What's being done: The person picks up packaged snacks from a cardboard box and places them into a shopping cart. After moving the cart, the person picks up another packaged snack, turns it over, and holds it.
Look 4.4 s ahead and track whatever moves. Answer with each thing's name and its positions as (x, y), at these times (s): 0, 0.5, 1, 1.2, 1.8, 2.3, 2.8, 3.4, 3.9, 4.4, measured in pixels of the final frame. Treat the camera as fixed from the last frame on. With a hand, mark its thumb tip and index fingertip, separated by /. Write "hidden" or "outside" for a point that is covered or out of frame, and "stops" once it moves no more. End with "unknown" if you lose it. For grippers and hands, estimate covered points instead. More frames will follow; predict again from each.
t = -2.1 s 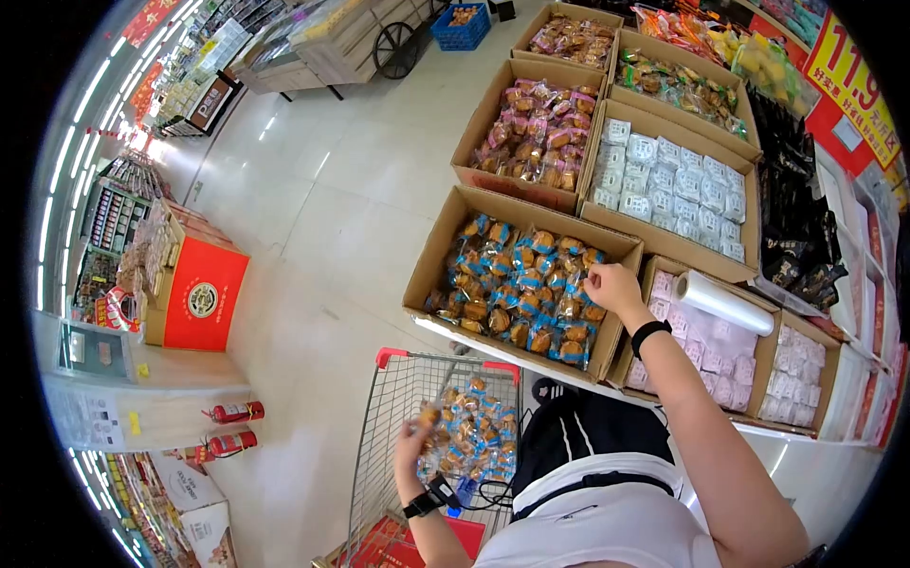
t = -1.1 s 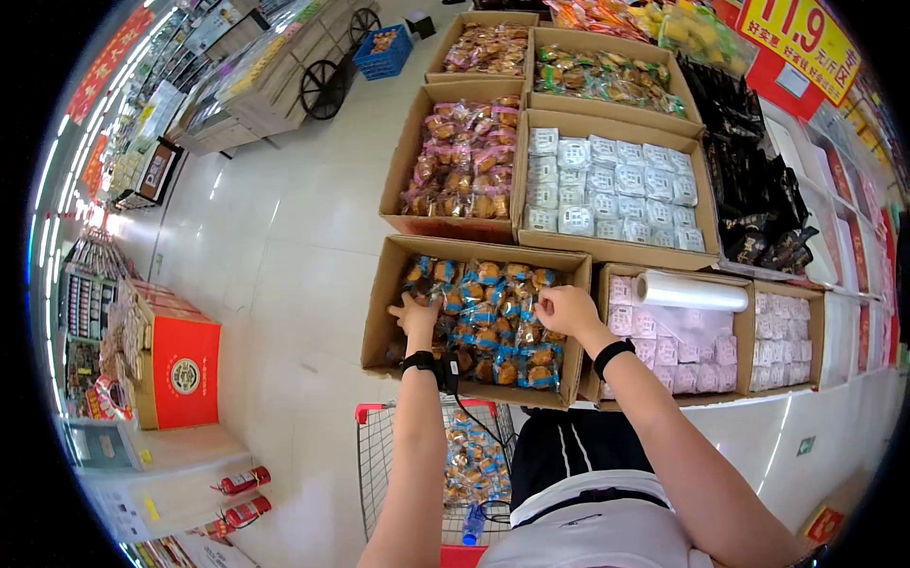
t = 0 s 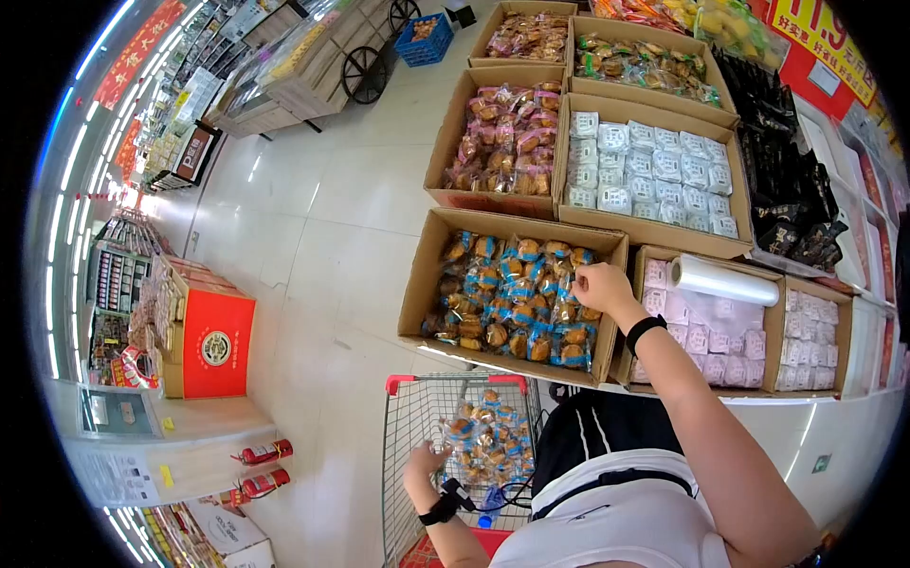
pastry in blue and clear wrapper: hidden hidden hidden hidden (461, 317) (435, 416) hidden hidden hidden hidden
handful of blue-wrapped pastries: hidden hidden hidden hidden hidden hidden hidden (515, 272) (511, 279) (419, 409)
left hand: (446, 440)/(430, 431) (477, 313)/(455, 283) (478, 317)/(466, 287) (472, 311)/(465, 299) (471, 328)/(468, 306) (432, 425)/(427, 407) (483, 362)/(486, 357) (535, 305)/(521, 261) (521, 299)/(514, 268) (431, 422)/(414, 390)

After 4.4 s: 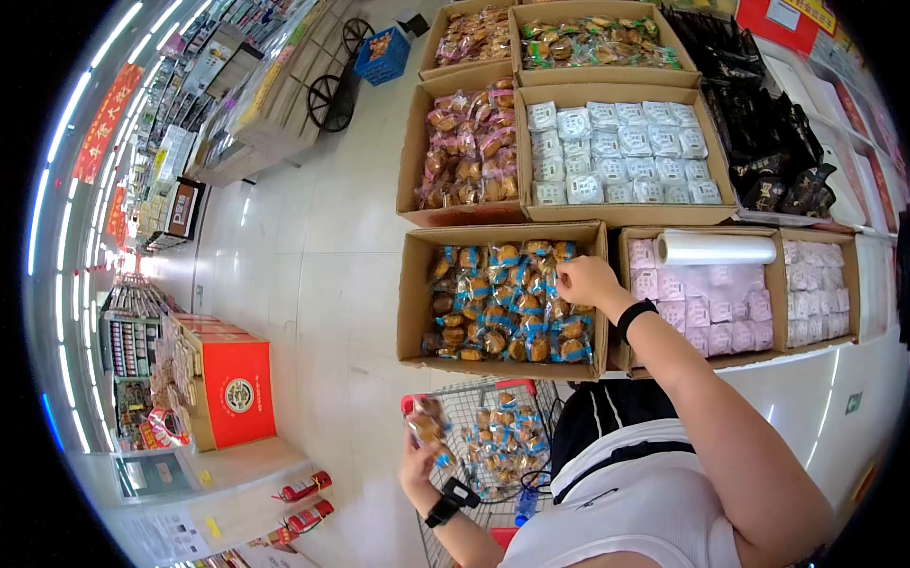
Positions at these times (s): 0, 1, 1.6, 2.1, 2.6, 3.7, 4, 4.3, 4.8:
metal shopping cart with red trim: (479, 476) (479, 476) (479, 476) (479, 476) (479, 476) (489, 510) (488, 513) (492, 510) (507, 508)
handful of blue-wrapped pastries: hidden (538, 255) (543, 257) (542, 263) (449, 367) hidden hidden hidden hidden
left hand: (441, 439)/(421, 410) (558, 273)/(529, 241) (551, 270)/(533, 239) (548, 269)/(540, 246) (455, 371)/(428, 344) (547, 454)/(550, 454) (553, 420)/(538, 426) (556, 417)/(541, 425) (585, 427)/(581, 434)

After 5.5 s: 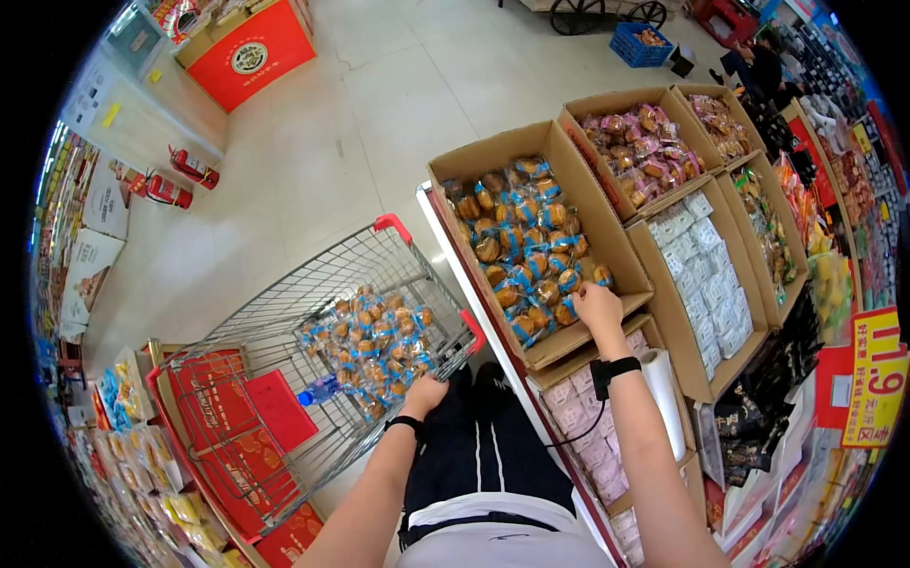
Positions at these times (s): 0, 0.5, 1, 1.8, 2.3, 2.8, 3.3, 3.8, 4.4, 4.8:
handful of blue-wrapped pastries: hidden hidden hidden (514, 297) (514, 297) (515, 291) (465, 288) hidden hidden hidden
right hand: (578, 289)/(583, 293) (575, 288)/(582, 289) (576, 289)/(582, 288) (523, 312)/(518, 272) (527, 314)/(505, 281) (520, 304)/(509, 283) (486, 304)/(496, 268) (478, 312)/(478, 301) (514, 271)/(521, 246) (548, 226)/(550, 196)

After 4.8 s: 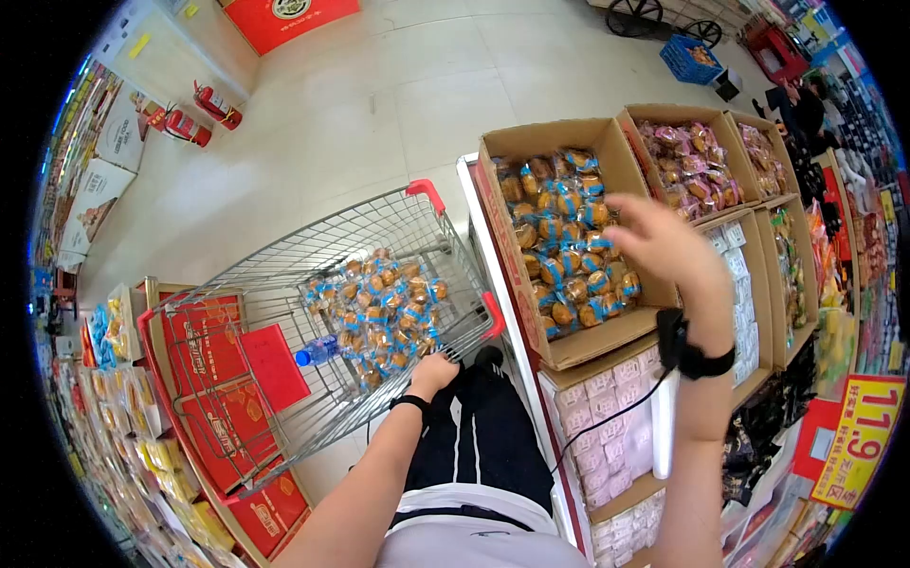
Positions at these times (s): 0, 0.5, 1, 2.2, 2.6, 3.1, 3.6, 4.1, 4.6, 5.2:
left hand: (456, 361)/(446, 361) (455, 362)/(447, 360) (457, 362)/(446, 361) (466, 360)/(437, 334) (576, 458)/(578, 424) (591, 466)/(578, 428) (582, 455)/(571, 420) (585, 486)/(590, 426) (603, 489)/(593, 421) (267, 284)/(295, 243)
right hand: (614, 229)/(616, 198) (564, 173)/(563, 157) (536, 201)/(557, 175) (678, 279)/(675, 266) (687, 312)/(689, 301) (526, 323)/(526, 314) (479, 361)/(470, 349) (642, 272)/(635, 260) (648, 258)/(646, 249) (453, 409)/(432, 384)

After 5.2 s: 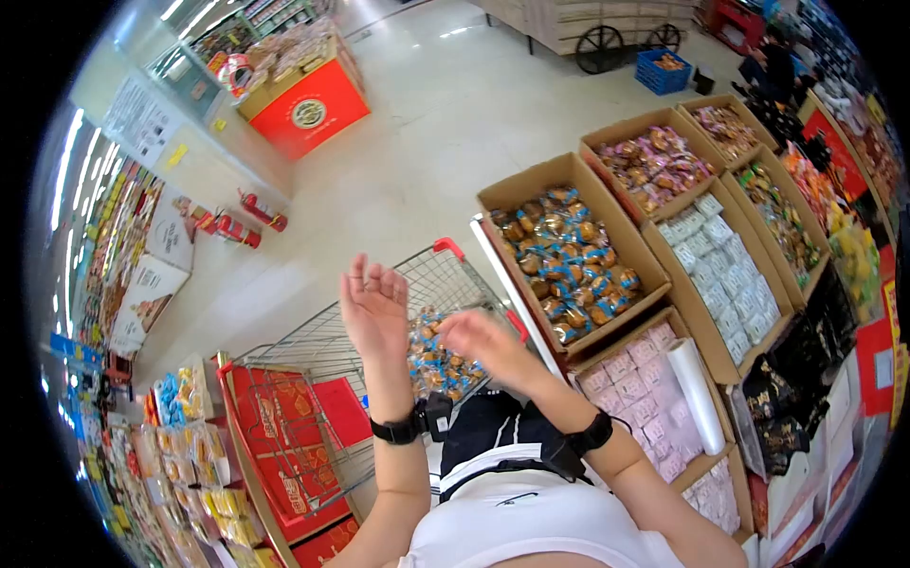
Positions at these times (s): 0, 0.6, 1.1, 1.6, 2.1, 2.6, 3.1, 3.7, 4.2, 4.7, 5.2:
golden cake in clear wrapper: hidden hidden hidden hidden hidden hidden hidden hidden (439, 369) (435, 370) (351, 308)
left hand: (344, 274)/(358, 253) (382, 256)/(374, 245) (398, 229)/(391, 216) (375, 249)/(372, 243) (482, 377)/(483, 360) (535, 402)/(542, 388) (536, 410)/(547, 394) (441, 408)/(431, 417) stops
right hand: (451, 334)/(441, 327) (394, 407)/(400, 396) (403, 408)/(400, 386) (399, 413)/(402, 406) (481, 254)/(472, 246) (453, 267)/(451, 261) (491, 255)/(485, 253) (458, 361)/(462, 359) (438, 379)/(441, 370) (435, 375)/(437, 358) (362, 270)/(338, 289)

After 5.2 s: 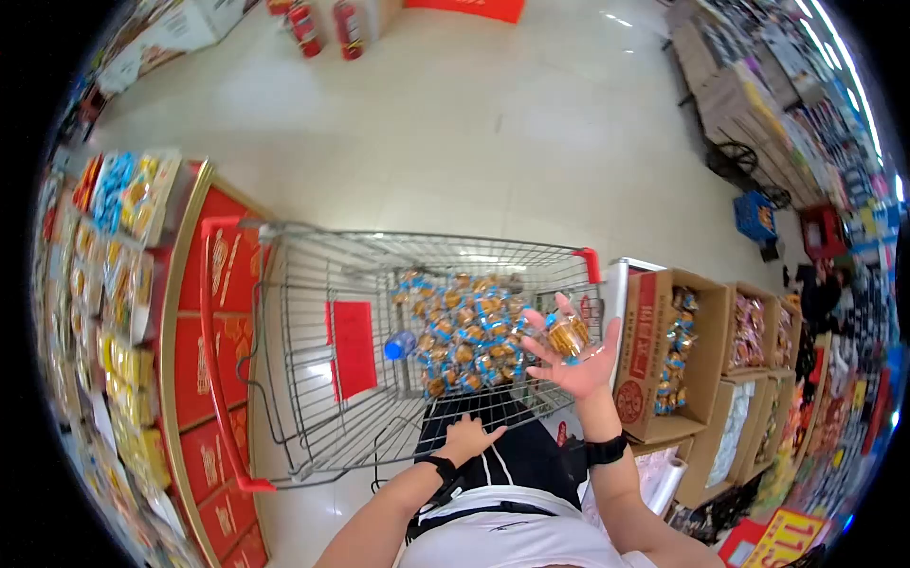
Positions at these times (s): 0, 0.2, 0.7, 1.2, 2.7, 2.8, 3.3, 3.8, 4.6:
golden cake in clear wrapper: (567, 335) (620, 352) (667, 430) (701, 457) (680, 452) (674, 461) (678, 475) (679, 478) (678, 484)
left hand: (503, 427)/(475, 424) (492, 424)/(473, 418) (637, 404)/(632, 388) (685, 458)/(676, 456) (668, 444)/(656, 452) (669, 446)/(659, 455) (673, 457)/(661, 468) (676, 465)/(666, 469) (665, 472)/(658, 477)
right hand: (622, 313)/(559, 294) (689, 352)/(613, 308) (679, 454)/(681, 405) (735, 460)/(707, 430) (706, 434)/(702, 421) (695, 446)/(692, 434) (696, 457)/(690, 457) (698, 455)/(692, 463) (702, 461)/(698, 467)

